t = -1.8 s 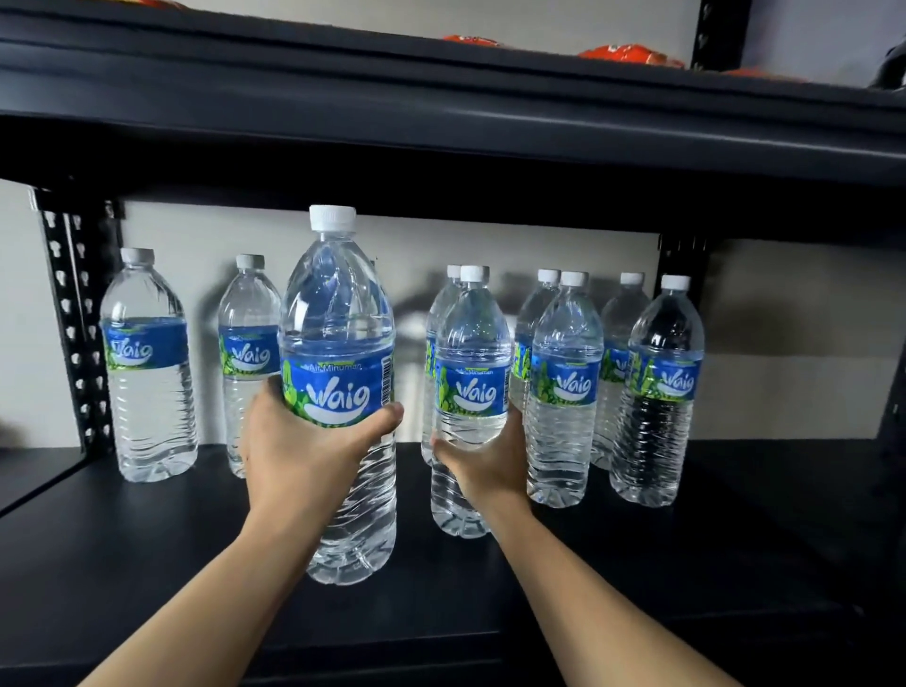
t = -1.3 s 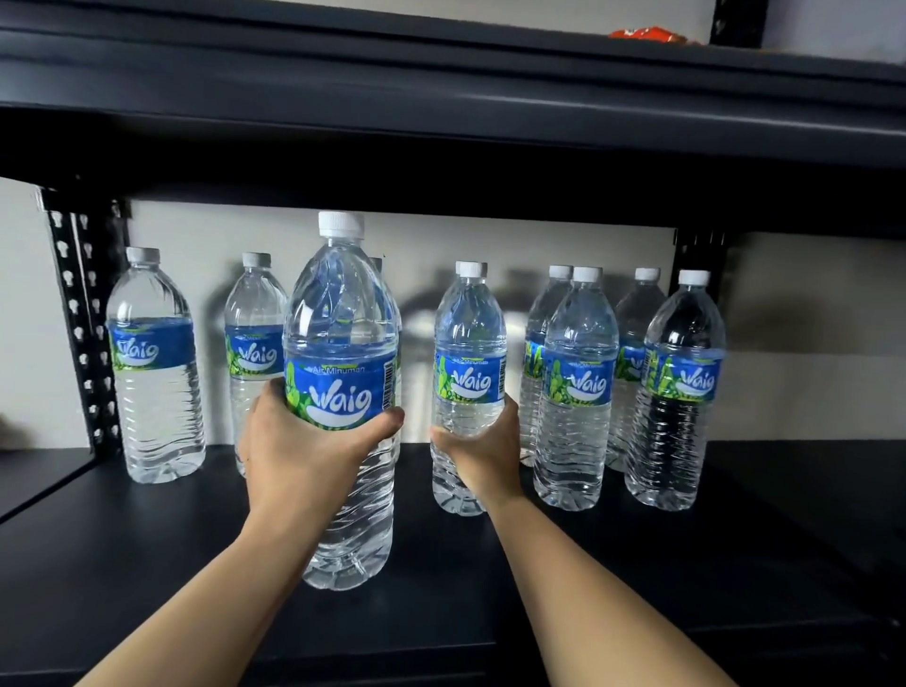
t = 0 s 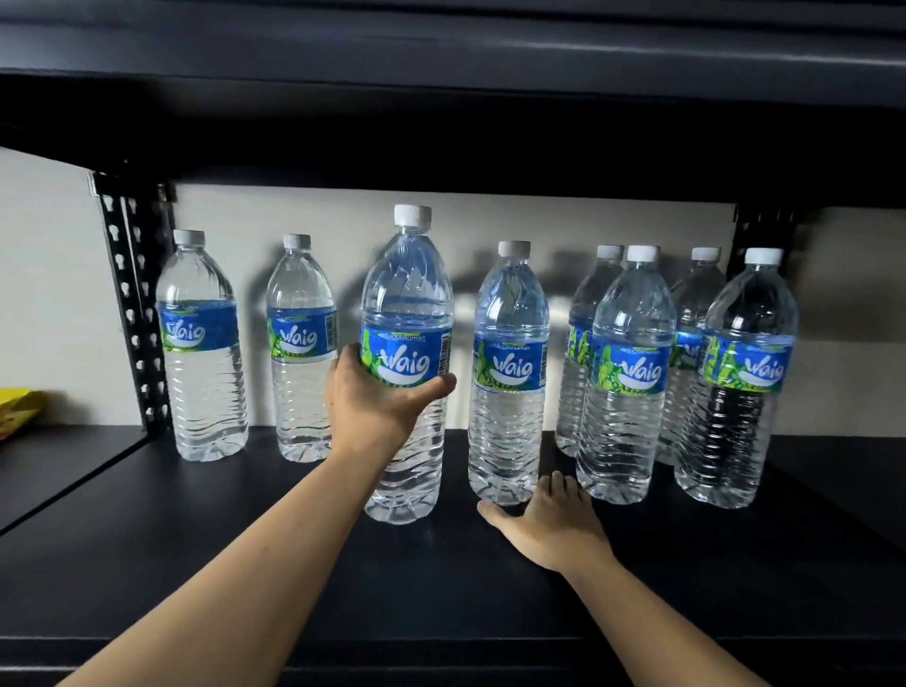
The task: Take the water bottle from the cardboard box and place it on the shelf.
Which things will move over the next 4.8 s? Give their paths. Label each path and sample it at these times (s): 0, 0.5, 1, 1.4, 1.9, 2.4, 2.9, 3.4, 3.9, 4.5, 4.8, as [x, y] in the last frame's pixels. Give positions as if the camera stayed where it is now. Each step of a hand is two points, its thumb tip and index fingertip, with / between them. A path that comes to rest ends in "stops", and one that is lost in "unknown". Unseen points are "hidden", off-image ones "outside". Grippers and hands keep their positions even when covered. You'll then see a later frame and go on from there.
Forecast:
clear water bottle with blue label: [405, 371] [401, 385] [403, 381] [406, 378] [407, 370] [408, 371] [405, 371] [421, 385] stops
left hand: [453, 373]/[387, 350] [445, 424]/[385, 383] [438, 493]/[377, 457] [435, 490]/[385, 455] [426, 477]/[376, 442] [426, 476]/[378, 450] [432, 495]/[378, 456] [289, 633]/[293, 612] outside outside outside
right hand: [481, 498]/[549, 469] [482, 501]/[549, 467] [478, 501]/[533, 470] [481, 495]/[533, 472] [482, 492]/[533, 472] [481, 491]/[533, 469] [481, 494]/[532, 487] [463, 545]/[483, 530] outside outside outside

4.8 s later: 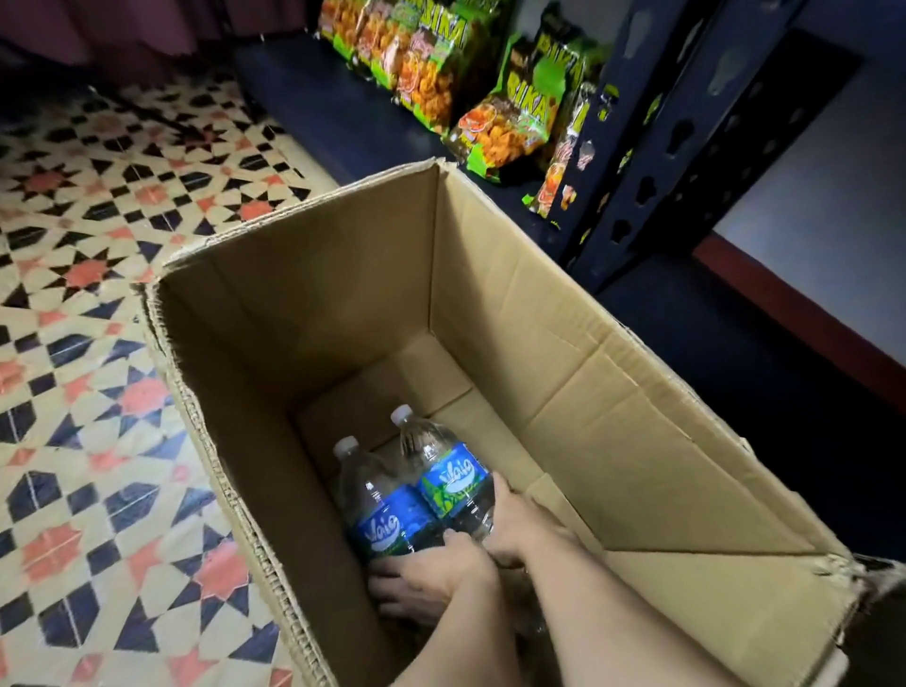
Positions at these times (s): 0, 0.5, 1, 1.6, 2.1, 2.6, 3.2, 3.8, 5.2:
clear water bottle with blue label: [396, 535] [437, 536] [434, 501] hidden hidden hidden hidden hidden hidden
clear water bottle with blue label: [467, 507] [505, 491] [506, 478] hidden hidden hidden hidden hidden hidden
left hand: [464, 528]/[400, 562] [488, 505]/[434, 542] [480, 475]/[418, 509] [666, 348]/[474, 346] unknown
right hand: [471, 541]/[498, 478] [491, 522]/[538, 452] [480, 493]/[523, 439] [732, 525]/[820, 339] unknown

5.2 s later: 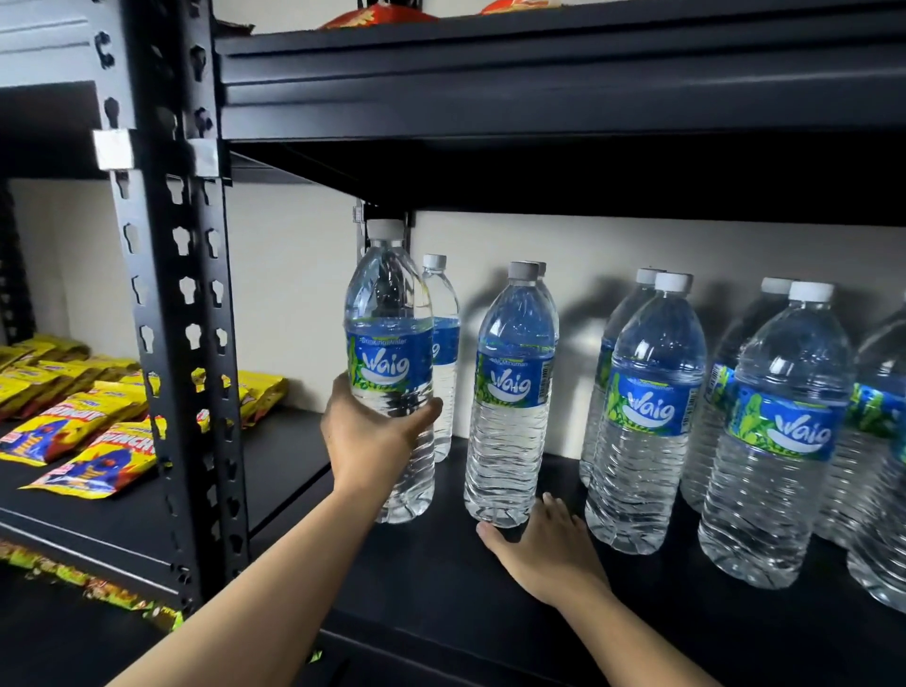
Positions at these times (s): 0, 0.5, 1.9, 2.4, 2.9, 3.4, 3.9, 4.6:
clear water bottle with blue label: [389, 375] [406, 391] [409, 374] [407, 376] [409, 375] [407, 383] [407, 383] hidden
left hand: [437, 401]/[382, 378] [440, 438]/[392, 400] [433, 478]/[382, 455] [432, 479]/[381, 456] [432, 480]/[377, 456] [432, 515]/[367, 486] outside unknown
right hand: [483, 518]/[540, 488] [482, 519]/[539, 487] [481, 518]/[530, 490] [480, 520]/[522, 496] [485, 520]/[518, 511] [492, 525]/[527, 520] outside unknown

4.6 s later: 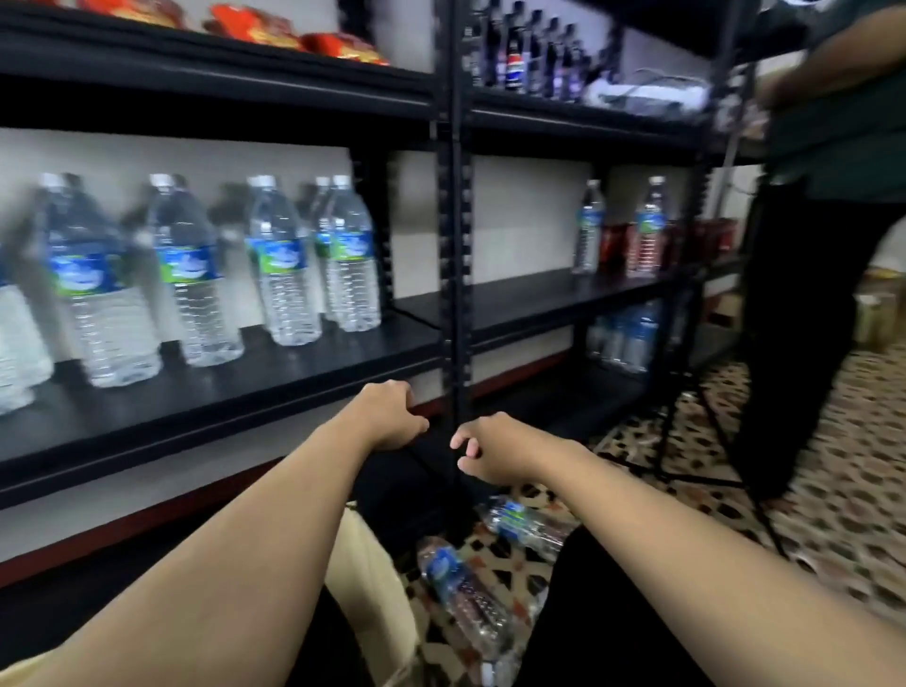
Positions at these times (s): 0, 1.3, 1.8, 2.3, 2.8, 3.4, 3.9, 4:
clear water bottle with blue label: [464, 595] [462, 616] [463, 622] [451, 631] [441, 639] [468, 558] [471, 385] [458, 361]
clear water bottle with blue label: [527, 527] [529, 529] [525, 545] [522, 584] [517, 586] [542, 549] [542, 413] [527, 387]
left hand: [435, 422]/[419, 406] [505, 567]/[449, 592] [493, 588]/[432, 581] unknown
right hand: [468, 460]/[459, 447] [525, 538]/[539, 506] [512, 555]/[536, 536] [495, 573]/[531, 590] [486, 575]/[515, 589] [519, 544]/[565, 545] [509, 420]/[555, 409] [486, 395]/[535, 377]

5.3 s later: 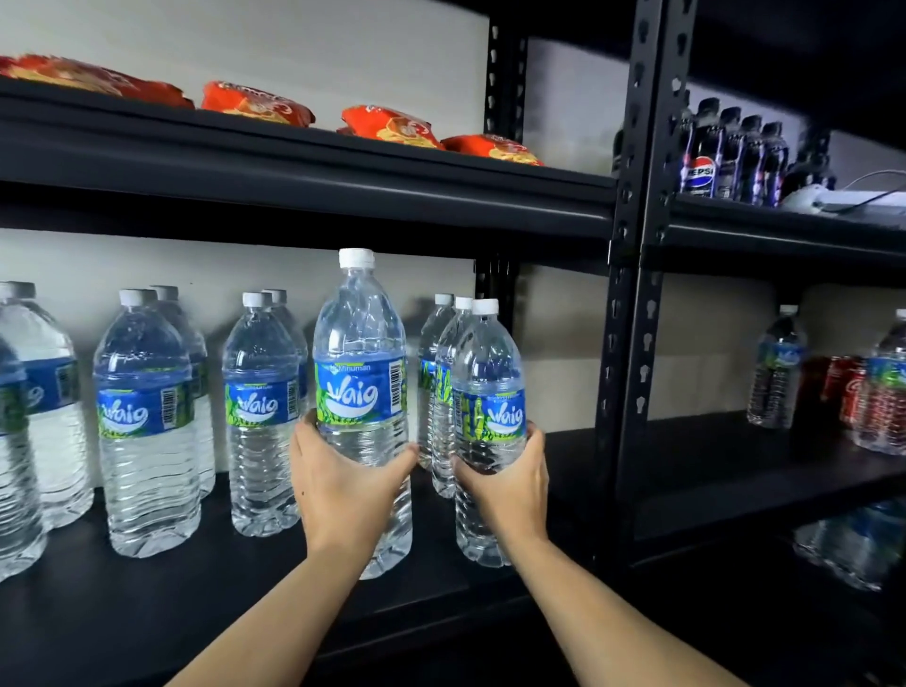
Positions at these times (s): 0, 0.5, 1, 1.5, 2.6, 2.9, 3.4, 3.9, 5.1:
clear water bottle with blue label: [362, 415] [355, 423] [360, 432] [378, 434] [393, 427] [391, 423] [392, 422] [392, 420] hidden
clear water bottle with blue label: [488, 432] [490, 423] [487, 419] [486, 415] [485, 416] [484, 417] [485, 415] [484, 413] [488, 432]
left hand: [418, 440]/[326, 407] [404, 457]/[319, 415] [406, 464]/[327, 427] [425, 464]/[346, 430] [427, 535]/[375, 490] [431, 522]/[369, 488] [431, 513]/[367, 490] [430, 515]/[369, 494] outside
right hand: [451, 456]/[514, 421] [451, 457]/[515, 418] [443, 456]/[514, 418] [463, 530]/[500, 493] [464, 532]/[509, 496] [464, 530]/[507, 498] [463, 529]/[507, 495] [463, 529]/[508, 498] outside

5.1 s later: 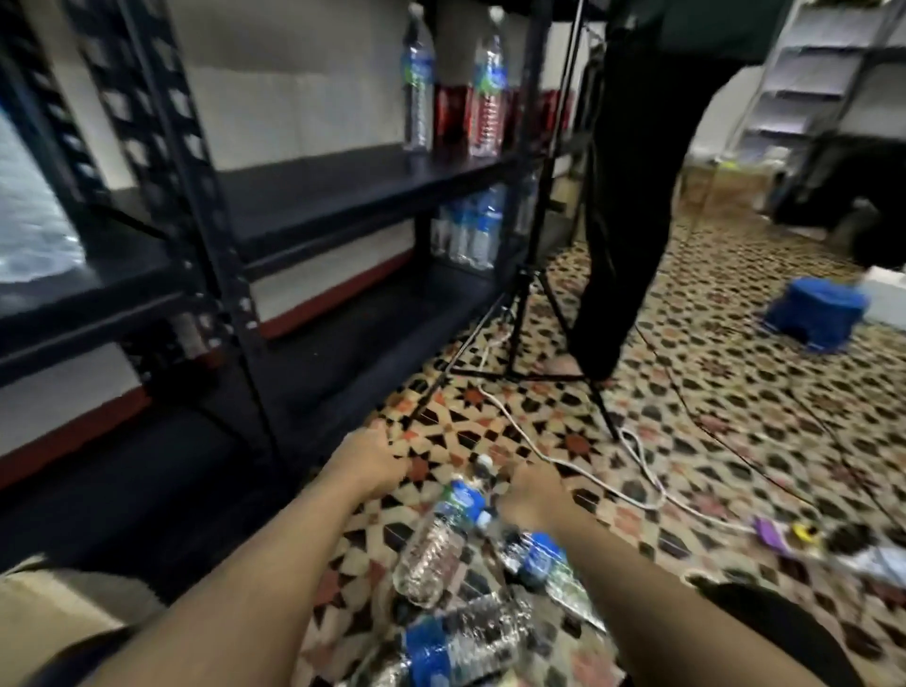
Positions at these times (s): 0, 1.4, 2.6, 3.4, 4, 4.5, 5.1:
clear water bottle with blue label: [443, 534] [430, 542] [124, 343] hidden hidden hidden hidden
clear water bottle with blue label: [548, 569] [552, 585] [351, 361] hidden hidden hidden outside
left hand: [416, 460]/[393, 439] [455, 556]/[408, 528] [189, 365]/[82, 334] unknown
right hand: [495, 502]/[500, 499] [529, 601]/[561, 561] [301, 379]/[361, 338] unknown

